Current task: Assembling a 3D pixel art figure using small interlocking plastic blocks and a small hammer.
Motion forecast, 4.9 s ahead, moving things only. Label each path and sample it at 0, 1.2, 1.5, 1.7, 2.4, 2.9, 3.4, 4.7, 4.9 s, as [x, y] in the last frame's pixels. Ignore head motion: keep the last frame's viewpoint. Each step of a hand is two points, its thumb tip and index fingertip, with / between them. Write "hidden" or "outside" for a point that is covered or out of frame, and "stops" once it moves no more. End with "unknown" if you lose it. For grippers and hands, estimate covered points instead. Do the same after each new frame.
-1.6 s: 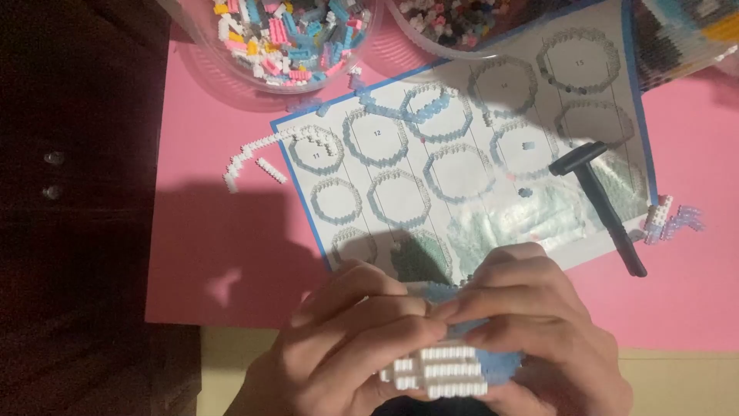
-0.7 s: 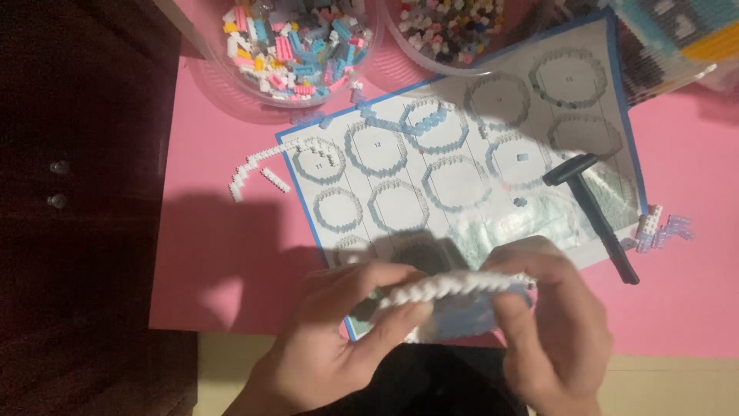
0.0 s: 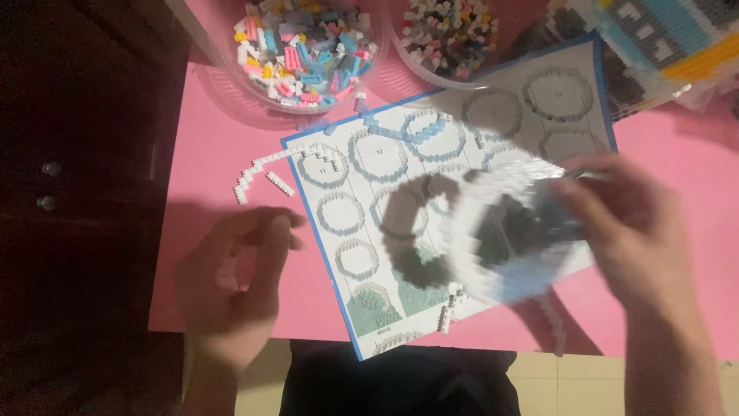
white and blue block ring: [516, 229] [418, 233] [420, 231] [419, 237] [418, 237] [422, 235] stops
small black hammer: hidden [587, 218] [591, 252] [465, 259] [448, 254] [459, 258] [478, 240] [504, 236] [508, 234]
left hand: [278, 223]/[293, 221] [424, 290]/[372, 202] [421, 293]/[374, 200] [419, 296]/[380, 207] [416, 297]/[372, 203] [414, 292]/[375, 213] [414, 292]/[374, 208] [434, 290]/[393, 189] [434, 297]/[390, 195]
right hand: [558, 184]/[562, 174] [618, 269]/[626, 248] [625, 301]/[610, 304] [510, 295]/[513, 292] [490, 303]/[501, 297] [500, 307]/[524, 318] [515, 293]/[527, 302] [538, 289]/[552, 311] [544, 289]/[547, 301]

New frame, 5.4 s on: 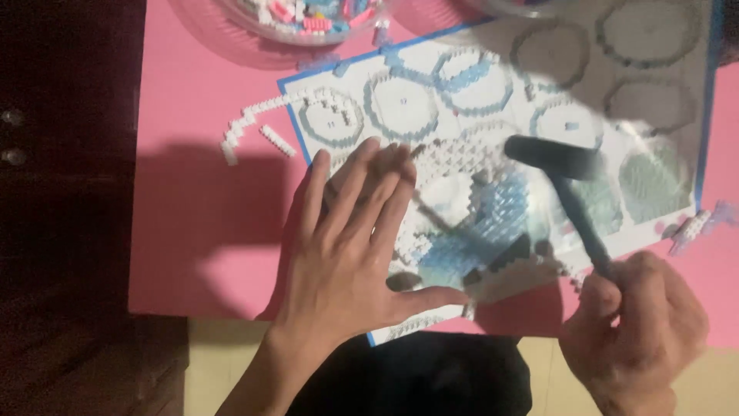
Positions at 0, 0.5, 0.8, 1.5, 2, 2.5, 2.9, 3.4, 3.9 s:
white and blue block ring: [460, 211] [453, 206] [456, 205] [458, 207] [455, 207] [451, 210] [447, 212] stops
small black hammer: [580, 217] [567, 207] [578, 216] [577, 217] [575, 220] [579, 209] [549, 218] [565, 230] [572, 251]
left hand: [467, 310]/[407, 161] [457, 271]/[432, 169] [458, 270]/[443, 169] [468, 285]/[436, 172] [447, 262]/[432, 191] [458, 277]/[443, 177] [467, 284]/[433, 168] [468, 293]/[433, 173] [448, 282]/[435, 169]
right hand: [624, 275]/[602, 295] [612, 275]/[600, 290] [610, 288]/[599, 293] [613, 289]/[599, 297] [609, 280]/[598, 297] [625, 274]/[603, 294] [598, 274]/[593, 301] [620, 296]/[605, 332] [631, 312]/[599, 335]

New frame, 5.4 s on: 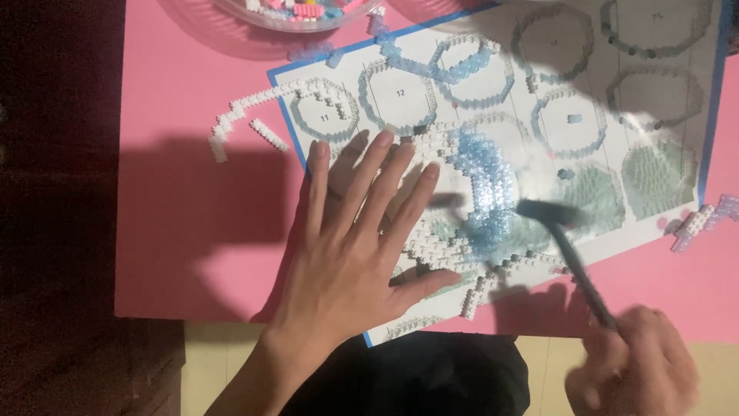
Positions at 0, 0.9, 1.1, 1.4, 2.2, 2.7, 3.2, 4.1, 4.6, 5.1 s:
white and blue block ring: [441, 196] [441, 196] [443, 194] [442, 194] [443, 193] [442, 197] [444, 195] [436, 232] [453, 305] [437, 327]
small black hammer: [575, 266] [556, 265] [588, 288] [558, 264] [591, 300] [572, 298] [561, 321] [577, 193] [593, 196] [593, 196]
left hand: [466, 280]/[434, 160] [465, 281]/[419, 155] [466, 282]/[419, 155] [465, 281]/[417, 152] [466, 279]/[419, 155] [460, 282]/[430, 169] [458, 289]/[429, 168] [393, 279]/[408, 259] [377, 344]/[406, 315] [346, 352]/[383, 336]
right hand: [632, 333]/[609, 365] [586, 324]/[588, 336] [606, 357]/[602, 370] [587, 322]/[597, 351] [611, 369]/[608, 405] [632, 351]/[603, 377] [602, 374]/[599, 379] [631, 248]/[651, 257] unknown

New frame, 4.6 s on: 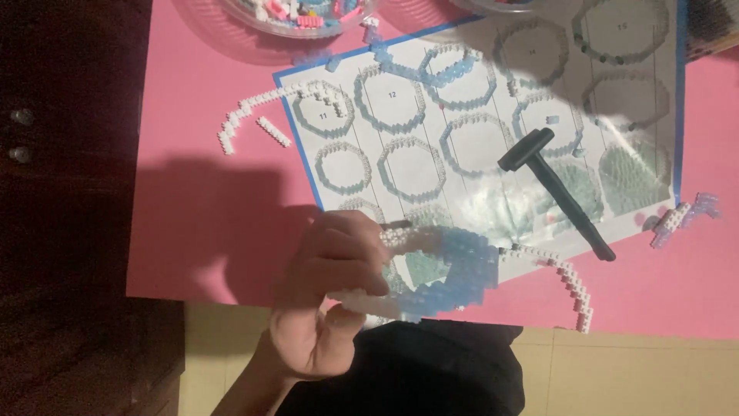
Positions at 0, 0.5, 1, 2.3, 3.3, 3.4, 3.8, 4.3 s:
white and blue block ring: [424, 274] [409, 291] [425, 296] [422, 276] [426, 268] [425, 265] [430, 263] [430, 260]
left hand: [354, 303]/[385, 286] [326, 307]/[362, 302] [342, 367]/[369, 258] [441, 306]/[428, 283] [441, 302]/[426, 274] [437, 300]/[424, 275] [438, 295]/[426, 274] [433, 294]/[422, 271]

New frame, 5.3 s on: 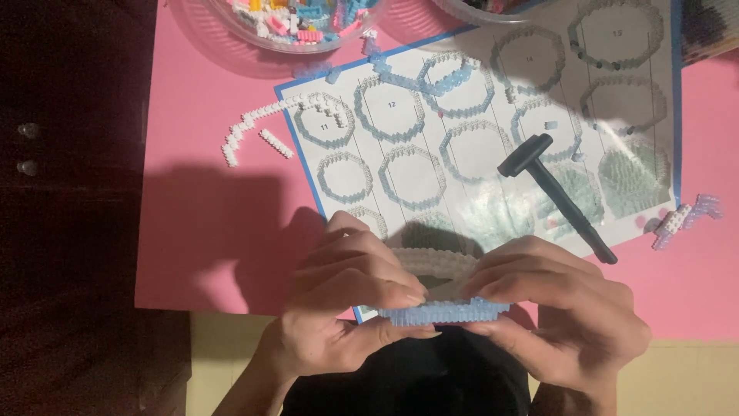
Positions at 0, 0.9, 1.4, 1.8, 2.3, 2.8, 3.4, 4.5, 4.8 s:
white and blue block ring: [435, 288] [419, 284] [415, 291] [419, 290] [428, 289] [425, 298] [456, 314] [498, 369] [514, 349]
left hand: [438, 326]/[417, 305] [428, 308]/[425, 283] [428, 310]/[430, 267] [431, 320]/[418, 293] [433, 318]/[423, 292] [440, 333]/[425, 282] [421, 318]/[428, 281] [471, 385]/[464, 326] [505, 410]/[486, 366]
right hand: [467, 325]/[482, 294] [443, 316]/[465, 282] [430, 319]/[451, 286] [435, 334]/[443, 299] [433, 333]/[453, 290] [437, 345]/[443, 282] [488, 338]/[482, 300] [511, 412]/[509, 363] [552, 407]/[537, 355]

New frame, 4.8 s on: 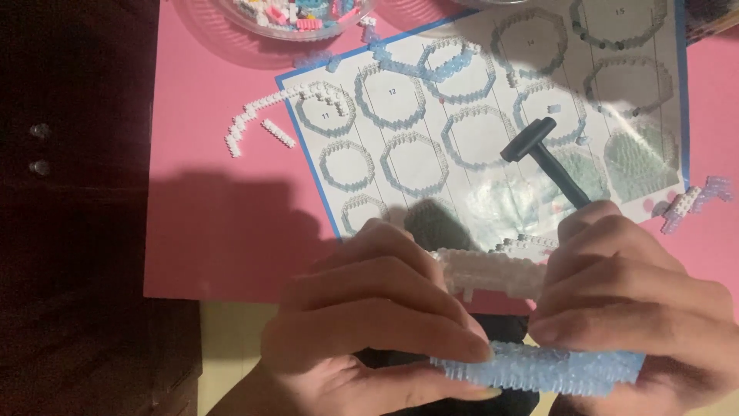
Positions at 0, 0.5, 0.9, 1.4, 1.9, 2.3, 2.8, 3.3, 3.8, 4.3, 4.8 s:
white and blue block ring: [514, 324] [422, 277] [374, 209] [372, 199] [374, 196] [363, 174] [364, 183] [372, 186] [374, 205] [392, 206] [429, 219]
small black hammer: [562, 180] [562, 180] [562, 180] [552, 166] [491, 179] [460, 185] [511, 224] [550, 233] [600, 208] [528, 166] [528, 166]
left hand: [504, 382]/[483, 336] [427, 270]/[437, 244] [423, 178]/[420, 179] [407, 264]/[394, 143] [402, 263]/[401, 154] [390, 220]/[401, 141] [397, 235]/[401, 143] [400, 240]/[403, 155] [417, 303]/[398, 157] [442, 286]/[364, 171] [471, 256]/[397, 193]
right hand: [553, 382]/[538, 332] [458, 326]/[474, 275] [578, 225]/[602, 209] [606, 222]/[619, 206] [552, 254]/[560, 255] [528, 246]/[532, 227] [558, 282]/[564, 262] [566, 271]/[544, 255] [639, 271]/[609, 273] [567, 199]/[593, 167] [467, 263]/[479, 243]

